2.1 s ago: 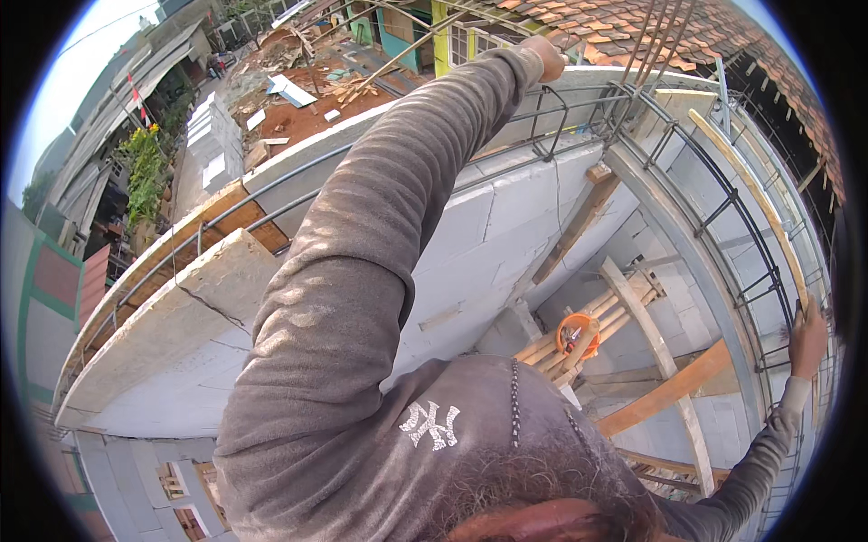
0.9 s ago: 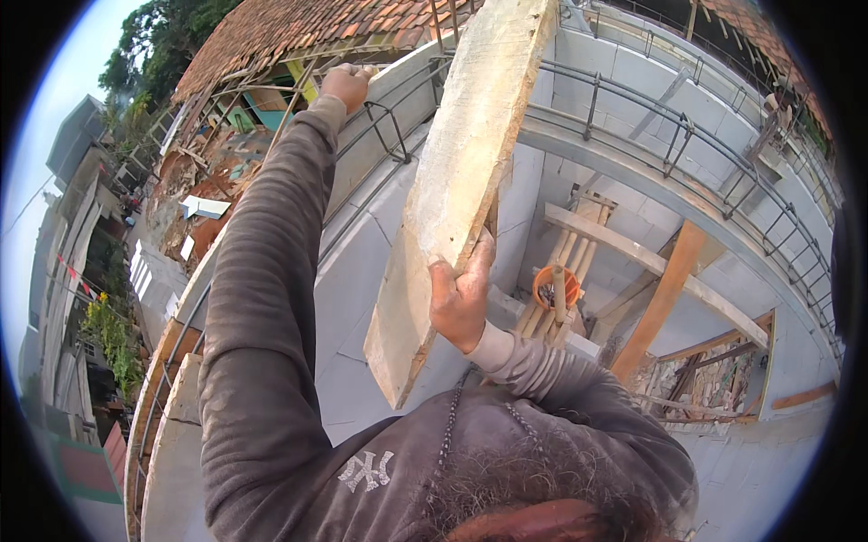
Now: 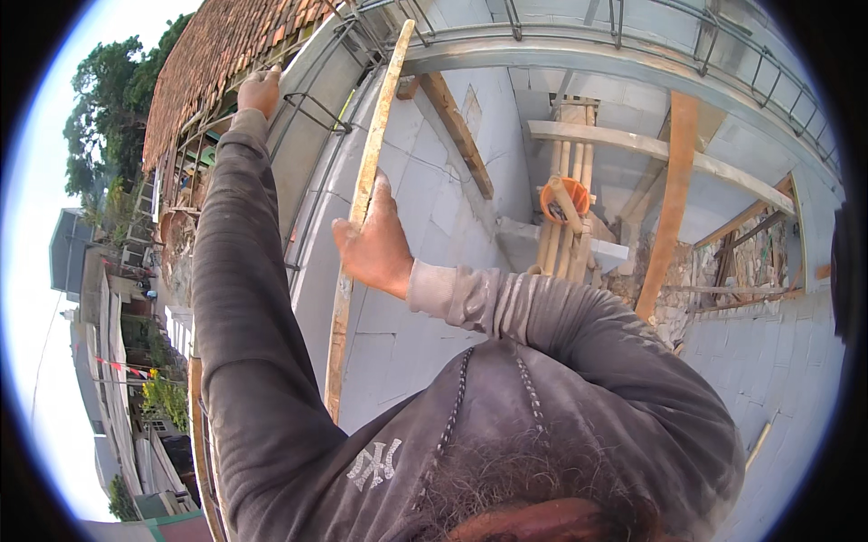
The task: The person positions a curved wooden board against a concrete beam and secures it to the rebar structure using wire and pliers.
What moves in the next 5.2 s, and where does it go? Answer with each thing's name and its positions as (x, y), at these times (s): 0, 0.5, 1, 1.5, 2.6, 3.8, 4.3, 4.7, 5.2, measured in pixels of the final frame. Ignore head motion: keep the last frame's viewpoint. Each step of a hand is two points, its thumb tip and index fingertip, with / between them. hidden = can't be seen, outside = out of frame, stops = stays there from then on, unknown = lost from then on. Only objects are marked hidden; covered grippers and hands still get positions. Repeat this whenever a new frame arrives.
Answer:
cement-stained wooden board: (361, 210) (342, 199) (336, 196) (305, 205) (266, 266) (313, 159) (322, 168) (323, 156) (325, 136)
left hand: (277, 66)/(272, 75) (276, 69)/(270, 78) (273, 75)/(268, 85) (272, 76)/(274, 83) (304, 64)/(299, 50) (272, 85)/(270, 90) (274, 78)/(271, 85) stops
right hand: (343, 224)/(377, 172) (336, 203)/(341, 185) (348, 190)/(333, 181) (293, 186)/(274, 167) (314, 148)/(288, 138) (331, 168)/(341, 119) (361, 136)/(379, 134) (359, 135)/(371, 135) (357, 137)/(370, 137)

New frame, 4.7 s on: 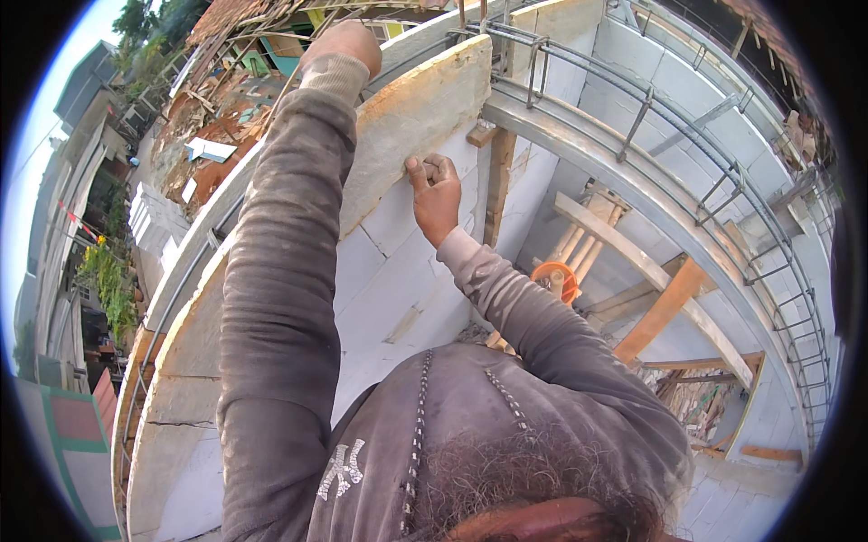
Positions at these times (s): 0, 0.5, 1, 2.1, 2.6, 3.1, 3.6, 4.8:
cement-stained wooden board: (364, 165) (376, 145) (383, 142) (350, 176) stops
thin tie wire: hidden hidden hidden (422, 86) (410, 71) (404, 73) (397, 84) (397, 82)
left hand: (357, 52)/(353, 49) (357, 50)/(347, 51) (376, 50)/(363, 56) (384, 59)/(383, 56) (387, 55)/(382, 54) (375, 35)/(369, 36) (339, 36)/(335, 45) (315, 62)/(316, 59)
right hand: (410, 161)/(420, 162) (407, 161)/(419, 165) (402, 160)/(422, 168) (432, 61)/(427, 62) (414, 41)/(401, 40) (393, 11)/(369, 7) (358, 44)/(348, 42) (347, 45)/(340, 38)

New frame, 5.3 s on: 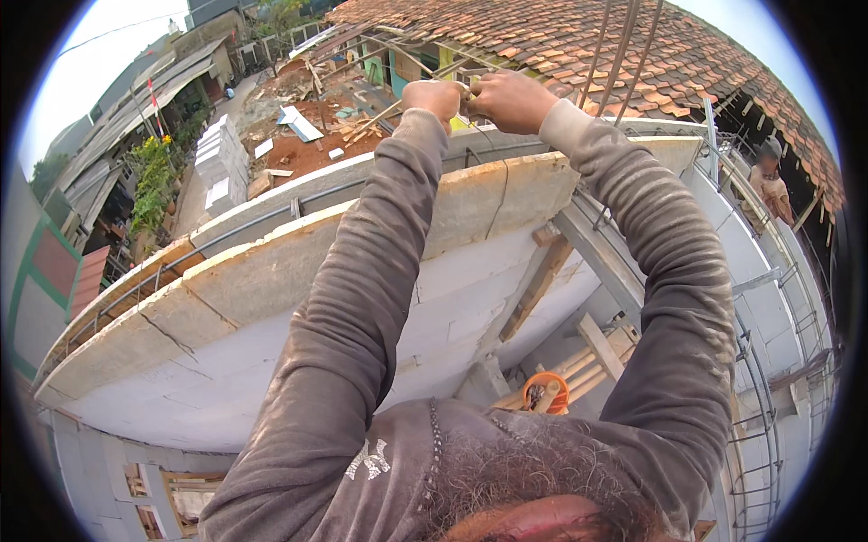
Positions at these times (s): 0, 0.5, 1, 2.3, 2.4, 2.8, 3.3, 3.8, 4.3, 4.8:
left hand: (459, 86)/(456, 93) (472, 92)/(469, 94) (485, 132)/(473, 128) (486, 132)/(473, 125) (483, 134)/(472, 127) (480, 129)/(475, 126) (478, 132)/(469, 128) (486, 121)/(460, 119) (474, 123)/(458, 119) (472, 126)/(460, 120)
right hand: (488, 112)/(476, 112) (488, 111)/(478, 108) (487, 112)/(486, 107) (506, 90)/(499, 88) (513, 97)/(508, 94) (476, 98)/(486, 103) (475, 111)/(487, 123) (475, 111)/(482, 108) (495, 110)/(498, 103) (452, 95)/(463, 102)

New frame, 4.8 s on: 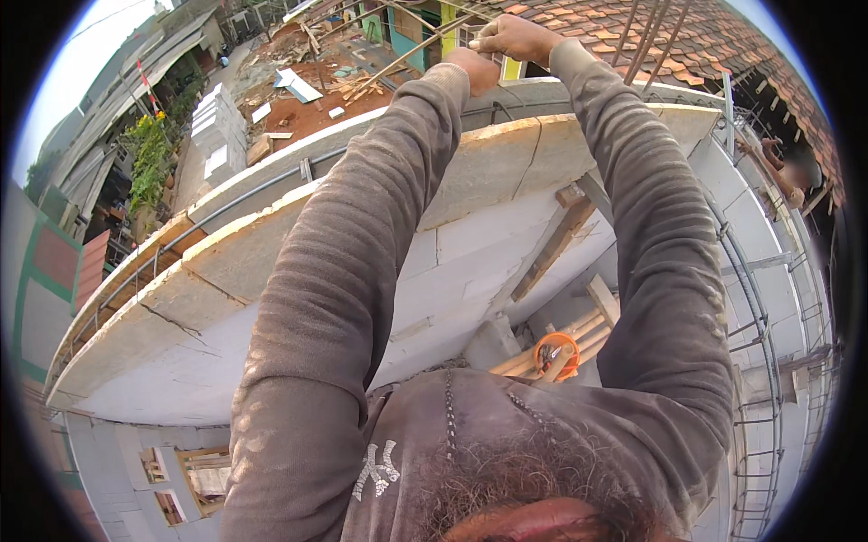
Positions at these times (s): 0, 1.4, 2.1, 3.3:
cement-stained wooden board: (448, 183) (374, 207) (333, 226) (381, 198)
left hand: (492, 80)/(478, 73) (262, 226)/(238, 179) (217, 271)/(200, 239) (206, 271)/(193, 238)
right hand: (473, 46)/(483, 55) (504, 195)/(508, 199) (520, 192)/(517, 194) (478, 229)/(486, 221)

